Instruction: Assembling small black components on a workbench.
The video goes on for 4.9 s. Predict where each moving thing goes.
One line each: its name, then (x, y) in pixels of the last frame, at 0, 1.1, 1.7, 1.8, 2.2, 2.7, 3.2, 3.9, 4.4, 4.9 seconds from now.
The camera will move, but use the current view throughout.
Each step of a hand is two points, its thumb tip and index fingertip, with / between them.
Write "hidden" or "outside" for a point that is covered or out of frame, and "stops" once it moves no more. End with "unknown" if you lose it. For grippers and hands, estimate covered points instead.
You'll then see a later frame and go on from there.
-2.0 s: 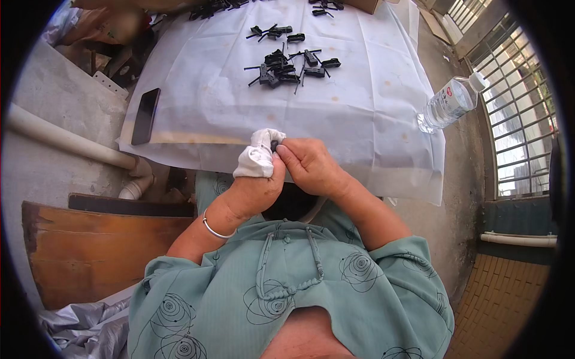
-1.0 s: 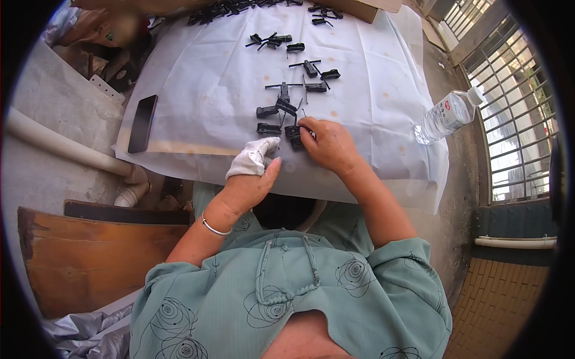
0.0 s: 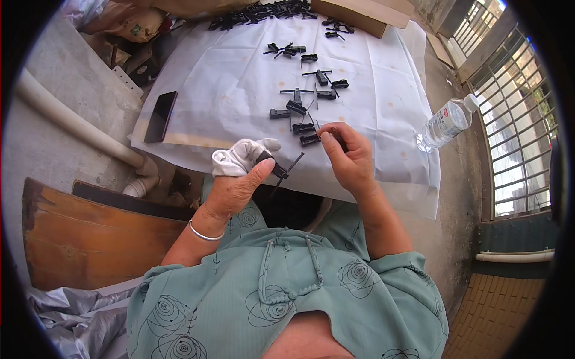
black plastic clip with thin prongs: (271, 165) (289, 158) (289, 163) (280, 154) (289, 164) (287, 169) (285, 169) hidden hidden hidden
black plastic clip with thin prongs: (310, 139) (310, 139) (310, 139) (310, 139) (310, 139) (310, 139) (310, 139) (311, 140) (319, 199) (300, 158)
left hand: (273, 162)/(269, 154) (290, 169)/(288, 154) (290, 169)/(288, 151) (286, 163)/(284, 146) (292, 173)/(298, 156) (292, 181)/(298, 162) (287, 176)/(295, 161) (286, 171)/(291, 153) (302, 196)/(316, 188) (294, 159)/(298, 146)
right hand: (306, 148)/(305, 143) (297, 164)/(300, 173) (296, 164)/(295, 174) (300, 168)/(300, 171) (297, 172)/(299, 166) (292, 174)/(298, 175) (292, 175)/(295, 181) (329, 150)/(336, 150) (325, 177)/(330, 182) (289, 187)/(295, 175)

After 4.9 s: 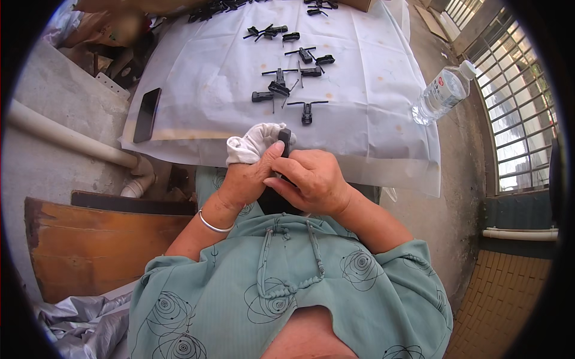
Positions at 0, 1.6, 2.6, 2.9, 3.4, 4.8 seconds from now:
black plastic clip with thin prongs: (284, 141) (261, 136) (285, 161) hidden hidden hidden
black plastic clip with thin prongs: (306, 113) (306, 113) (309, 114) (292, 149) (279, 153) (272, 144)
left hand: (279, 142)/(283, 128) (268, 144)/(267, 125) (279, 155)/(279, 132) (277, 145)/(285, 127) (281, 153)/(285, 138) (271, 151)/(280, 130)
right hand: (276, 172)/(280, 159) (289, 156)/(289, 152) (303, 127)/(316, 129) (301, 159)/(307, 146) (282, 139)/(291, 135) (289, 153)/(290, 151)

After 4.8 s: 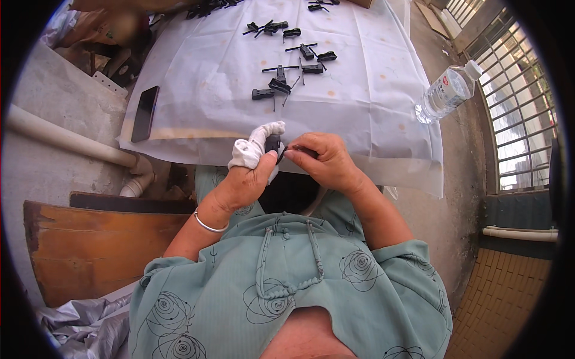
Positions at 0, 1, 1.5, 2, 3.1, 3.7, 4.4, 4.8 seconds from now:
black plastic clip with thin prongs: (279, 86) (281, 87) (278, 117) (278, 125) (266, 133) (255, 143) hidden hidden
black plastic clip with thin prongs: (262, 93) (262, 93) (262, 93) (262, 93) (262, 93) (262, 93) (258, 127) (271, 134)
left hand: (272, 151)/(281, 129) (271, 139)/(268, 118) (276, 128)/(279, 120) (278, 136)/(279, 116) (273, 145)/(281, 129) (263, 144)/(264, 123) (259, 122)/(260, 110) (273, 139)/(271, 121)
right hand: (289, 153)/(291, 150) (305, 89)/(301, 84) (284, 135)/(290, 136) (287, 128)/(291, 135) (281, 140)/(284, 137) (272, 122)/(282, 129) (267, 137)/(276, 138) (273, 123)/(282, 130)

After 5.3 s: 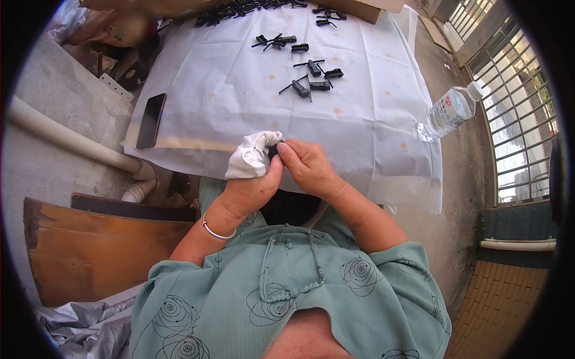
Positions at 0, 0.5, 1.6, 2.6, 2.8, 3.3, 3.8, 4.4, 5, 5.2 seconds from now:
black plastic clip with thin prongs: (275, 150) (262, 140) hidden hidden hidden hidden hidden hidden hidden hidden
black plastic clip with thin prongs: (300, 89) (300, 89) (300, 89) (282, 157) (279, 148) (279, 155) (276, 145) (272, 145) hidden hidden
black plastic clip with thin prongs: (320, 85) (320, 85) (320, 85) (320, 85) (320, 85) (320, 85) (320, 85) (320, 85) (320, 85) (307, 89)
left hand: (278, 153)/(278, 136) (266, 143)/(269, 121) (271, 157)/(273, 136) (276, 142)/(278, 132) (275, 144)/(279, 134) (282, 156)/(286, 139) (279, 155)/(277, 133) (276, 155)/(282, 141) (277, 165)/(279, 141) (265, 140)/(271, 135)
right hand: (279, 147)/(282, 155) (293, 158)/(295, 154) (301, 99)/(309, 97) (283, 170)/(276, 151) (286, 144)/(292, 134) (287, 140)/(294, 137) (283, 148)/(283, 157) (286, 148)/(290, 151) (308, 106)/(318, 111) (306, 101)/(314, 102)

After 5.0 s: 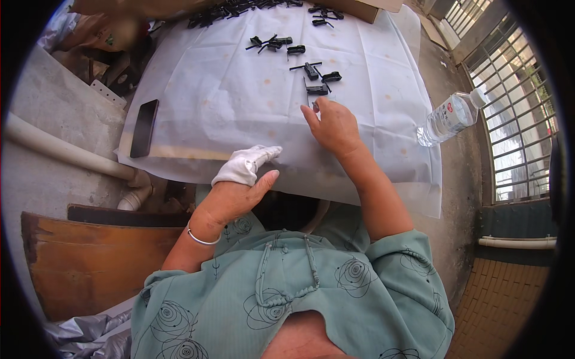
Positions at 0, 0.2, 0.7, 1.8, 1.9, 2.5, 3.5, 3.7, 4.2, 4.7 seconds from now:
black plastic clip with thin prongs: (317, 90) (303, 94) (266, 141) (256, 144) (258, 147) (262, 154) hidden hidden hidden hidden
black plastic clip with thin prongs: (332, 77) (332, 77) (332, 77) (332, 77) (332, 77) (332, 77) (307, 98) (297, 122) (276, 151) (269, 160)
left hand: (274, 174)/(275, 149) (262, 148)/(268, 143) (263, 141)/(265, 127) (263, 146)/(264, 127) (266, 150)/(267, 129) (268, 161)/(275, 143) (270, 153)/(274, 141) (275, 165)/(279, 150) (274, 158)/(276, 139) (274, 163)/(272, 140)
right hand: (305, 111)/(315, 116) (302, 105)/(310, 106) (270, 156)/(280, 151) (284, 157)/(285, 155) (283, 156)/(285, 155) (278, 157)/(283, 165) (315, 115)/(320, 116) (311, 142)/(316, 144) (280, 150)/(287, 154) (277, 156)/(281, 165)

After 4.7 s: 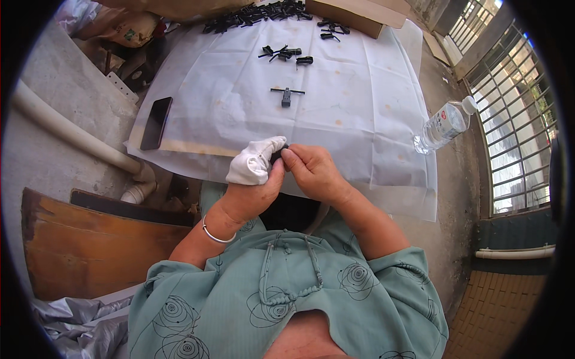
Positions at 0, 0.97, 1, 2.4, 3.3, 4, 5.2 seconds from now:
black plastic clip with thin prongs: (286, 98) (286, 98) (286, 98) (308, 124) (291, 150) (278, 158) (279, 171)
black plastic clip with thin prongs: (305, 60) (305, 60) (305, 60) (331, 129) (310, 131) stops
bunch of black plastic clips: (282, 53) (282, 53) (282, 53) (297, 119) (285, 115) stops
left hand: (280, 160)/(280, 139) (277, 161)/(283, 145) (276, 160)/(282, 145) (299, 129)/(309, 108) (291, 164)/(293, 144) (286, 164)/(283, 140) (282, 178)/(285, 160)
right hand: (284, 153)/(286, 163) (284, 158)/(291, 164) (283, 159)/(289, 165) (334, 148)/(334, 129) (301, 149)/(308, 156) (298, 161)/(295, 166) (285, 173)/(290, 180)

